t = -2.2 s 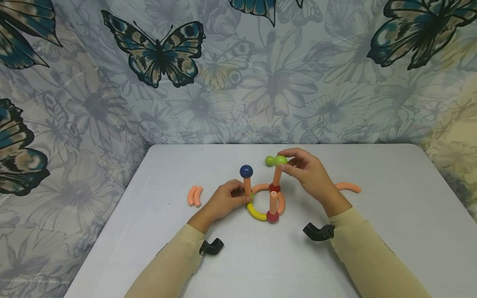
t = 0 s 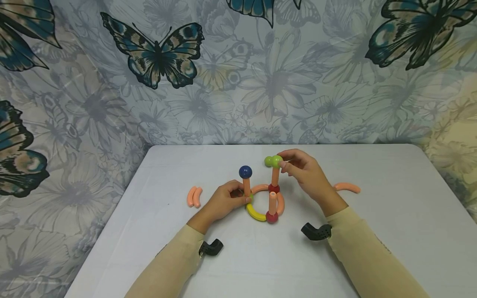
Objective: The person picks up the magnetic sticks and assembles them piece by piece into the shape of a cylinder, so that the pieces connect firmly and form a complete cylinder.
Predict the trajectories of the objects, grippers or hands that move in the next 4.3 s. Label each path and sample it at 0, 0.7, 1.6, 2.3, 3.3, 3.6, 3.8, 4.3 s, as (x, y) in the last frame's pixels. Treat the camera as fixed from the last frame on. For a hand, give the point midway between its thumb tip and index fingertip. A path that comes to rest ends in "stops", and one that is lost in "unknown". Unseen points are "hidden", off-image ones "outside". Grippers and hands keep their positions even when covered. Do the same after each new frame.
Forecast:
green magnetic ball: (268, 161) (268, 161) (268, 161) (271, 162) (305, 164) (294, 175) (285, 182) (275, 190)
right hand: (286, 160) (288, 158) (281, 158) (277, 163) (311, 162) (299, 175) (290, 184) (280, 191)

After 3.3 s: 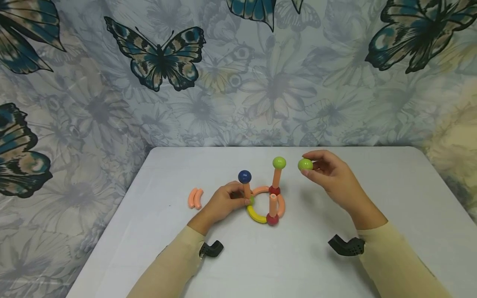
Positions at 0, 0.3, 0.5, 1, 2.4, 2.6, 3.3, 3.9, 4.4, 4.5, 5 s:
green magnetic ball: (306, 166) (294, 176) (285, 184) (275, 192) (277, 197) stops
curved peach magnetic stick: (191, 198) (191, 198) (191, 198) (191, 198) (191, 198) (191, 198) (191, 198) (191, 198) (189, 199) (189, 199) (193, 183)
left hand: (257, 198) (257, 198) (257, 198) (257, 198) (256, 198) (252, 190) (201, 159) (197, 183) (198, 195) (197, 195) (202, 181)
right hand: (311, 164) (299, 177) (290, 186) (280, 193) (286, 206) (282, 215) (280, 220) stops

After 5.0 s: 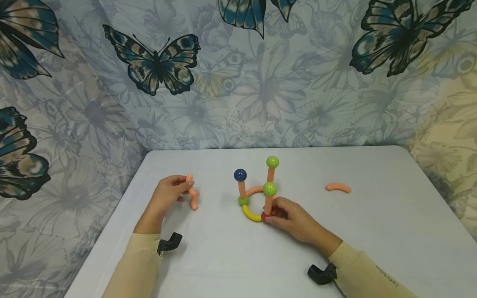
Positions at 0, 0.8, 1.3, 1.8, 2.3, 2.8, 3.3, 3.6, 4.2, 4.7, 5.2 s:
curved peach magnetic stick: (189, 184) (232, 198) (242, 194) (245, 192) stops
left hand: (198, 181) (241, 198) (252, 196) (255, 193) (256, 191) (248, 188) (208, 170) (193, 168) (190, 172) (205, 191) (208, 200)

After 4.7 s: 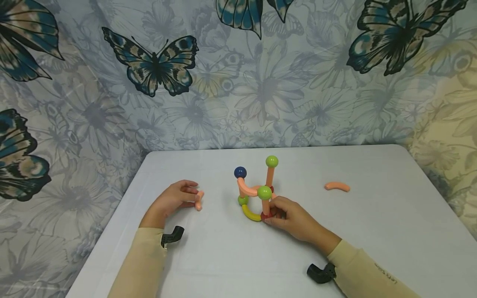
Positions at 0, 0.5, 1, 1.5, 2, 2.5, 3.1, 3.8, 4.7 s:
curved peach magnetic stick: (198, 200) (201, 199) (203, 186) (214, 171) (235, 157) (248, 155) (249, 160) stops
left hand: (205, 191) (208, 200) (210, 187) (222, 171) (243, 158) (256, 155) (256, 159) (256, 160) (242, 181)
right hand: (272, 219) (272, 219) (280, 208) (282, 186) (275, 181) (273, 181) (272, 181) (272, 182) (287, 178)

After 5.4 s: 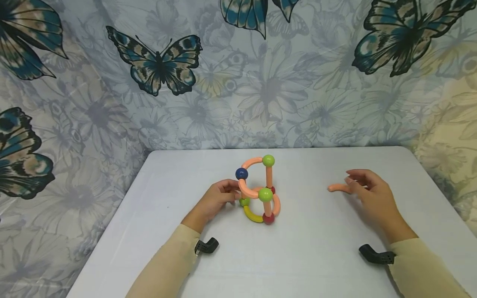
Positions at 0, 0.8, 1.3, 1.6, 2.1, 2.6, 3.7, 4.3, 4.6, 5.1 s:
curved peach magnetic stick: (341, 188) (339, 192) (342, 187) (341, 186) (337, 185) (320, 189) (283, 186) stops
left hand: (249, 193) (247, 194) (246, 197) (260, 207) (270, 200) (272, 195) (269, 192) (234, 158) (256, 149) (265, 152)
right hand: (355, 176) (345, 191) (346, 188) (347, 187) (343, 186) (326, 187) (288, 181) (288, 182) stops

